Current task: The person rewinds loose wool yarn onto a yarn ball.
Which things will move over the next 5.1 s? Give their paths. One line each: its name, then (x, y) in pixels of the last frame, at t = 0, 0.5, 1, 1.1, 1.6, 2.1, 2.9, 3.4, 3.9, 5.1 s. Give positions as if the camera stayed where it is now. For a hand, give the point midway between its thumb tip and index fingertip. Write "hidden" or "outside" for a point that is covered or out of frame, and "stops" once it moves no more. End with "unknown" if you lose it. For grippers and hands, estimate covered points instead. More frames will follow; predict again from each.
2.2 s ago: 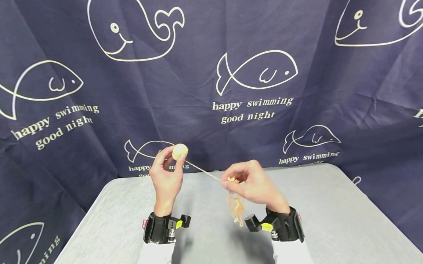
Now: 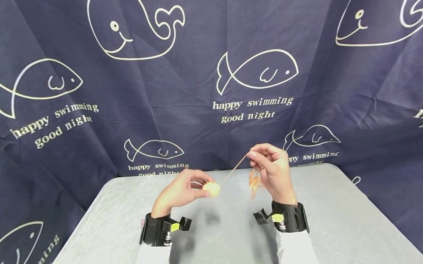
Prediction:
pale yellow yarn ball: (211, 189) (208, 175) (185, 147) (185, 148) (202, 162) (219, 186) (195, 150) (169, 147) (210, 158) (184, 141)
loose yellow wool yarn: (255, 181) (249, 181) (235, 202) (231, 205) (242, 191) (242, 184) (237, 190) (258, 202) (245, 196) (250, 198)
left hand: (211, 190) (202, 175) (178, 148) (179, 149) (199, 163) (217, 188) (188, 152) (163, 149) (204, 159) (178, 141)
right hand: (249, 155) (234, 161) (216, 188) (214, 192) (226, 175) (230, 162) (218, 177) (257, 192) (220, 170) (223, 178)

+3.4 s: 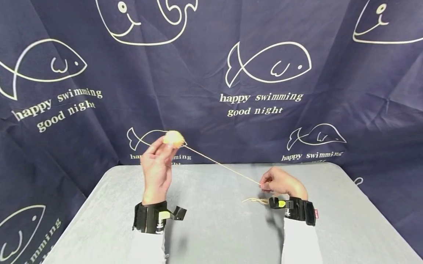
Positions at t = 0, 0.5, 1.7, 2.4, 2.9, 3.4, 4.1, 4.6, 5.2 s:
pale yellow yarn ball: (174, 139) (216, 152) (190, 134) (206, 153) (216, 175) (226, 164) (219, 170) (204, 234) (170, 206)
loose yellow wool yarn: (260, 199) (249, 192) (254, 195) (255, 199) (245, 193) (238, 191) (246, 202) (238, 192) (244, 200)
left hand: (168, 141) (210, 153) (183, 133) (205, 154) (215, 175) (220, 163) (218, 170) (225, 174) (196, 187)
right hand: (260, 189) (225, 165) (227, 173) (231, 172) (240, 154) (231, 155) (228, 167) (226, 157) (230, 175)

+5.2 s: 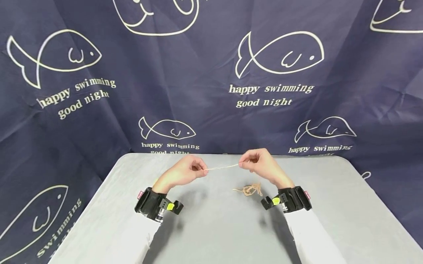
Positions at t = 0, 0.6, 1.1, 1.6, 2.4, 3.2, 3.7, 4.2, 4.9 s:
pale yellow yarn ball: (180, 193) (156, 173) (156, 175) (158, 172) (176, 151) (215, 166) (201, 149) (202, 150) (217, 178)
loose yellow wool yarn: (251, 189) (228, 186) (247, 189) (248, 189) (236, 198) (233, 191) (228, 174) (248, 203) (252, 190)
left hand: (204, 175) (150, 169) (147, 173) (155, 173) (173, 149) (215, 163) (200, 150) (202, 147) (219, 179)
right hand: (238, 166) (223, 184) (180, 180) (178, 181) (233, 193) (222, 173) (223, 176) (227, 184) (243, 156)

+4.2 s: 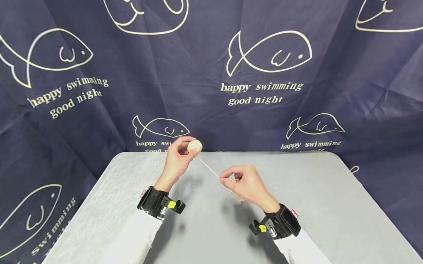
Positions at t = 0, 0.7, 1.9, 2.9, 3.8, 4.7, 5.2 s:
pale yellow yarn ball: (194, 147) (209, 175) (209, 147) (201, 180) (192, 130) (211, 152) (209, 161)
loose yellow wool yarn: (239, 198) (242, 186) (239, 191) (256, 190) (237, 195) (244, 191) (246, 203)
left hand: (195, 145) (212, 176) (202, 146) (201, 184) (190, 131) (207, 154) (209, 164)
right hand: (219, 181) (234, 153) (220, 166) (261, 144) (223, 179) (231, 163) (237, 171)

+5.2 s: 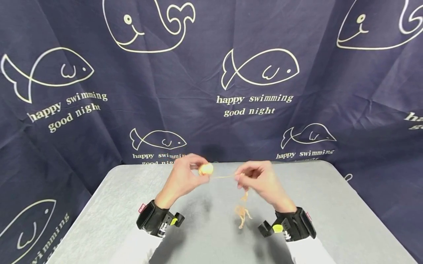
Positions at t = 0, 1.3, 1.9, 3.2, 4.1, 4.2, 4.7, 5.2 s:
pale yellow yarn ball: (206, 169) (205, 166) (210, 167) (212, 156) (214, 204) (216, 197) (205, 161) (212, 198)
loose yellow wool yarn: (243, 210) (243, 204) (246, 198) (236, 199) (253, 189) (248, 188) (235, 212) (255, 187)
left hand: (206, 172) (204, 168) (206, 169) (208, 159) (212, 204) (214, 198) (203, 164) (211, 203)
right hand: (233, 179) (231, 174) (230, 167) (221, 177) (250, 153) (243, 157) (217, 195) (246, 156)

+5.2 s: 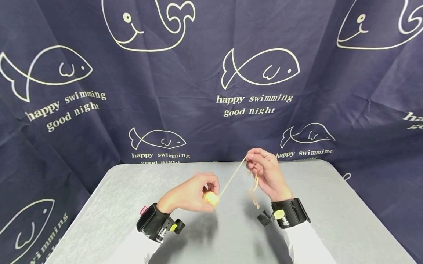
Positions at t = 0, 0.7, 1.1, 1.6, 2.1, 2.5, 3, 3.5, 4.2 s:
pale yellow yarn ball: (211, 198) (200, 158) (206, 182) (213, 185) (204, 163) (207, 192) (208, 173) (201, 158) (206, 164)
loose yellow wool yarn: (255, 187) (231, 210) (245, 187) (243, 182) (227, 201) (242, 185) (238, 189) (235, 199) (223, 183)
left hand: (211, 203) (198, 160) (206, 185) (210, 186) (202, 165) (207, 195) (203, 174) (196, 154) (205, 163)
right hand: (246, 156) (216, 192) (233, 169) (234, 164) (212, 188) (234, 165) (225, 174) (220, 188) (221, 188)

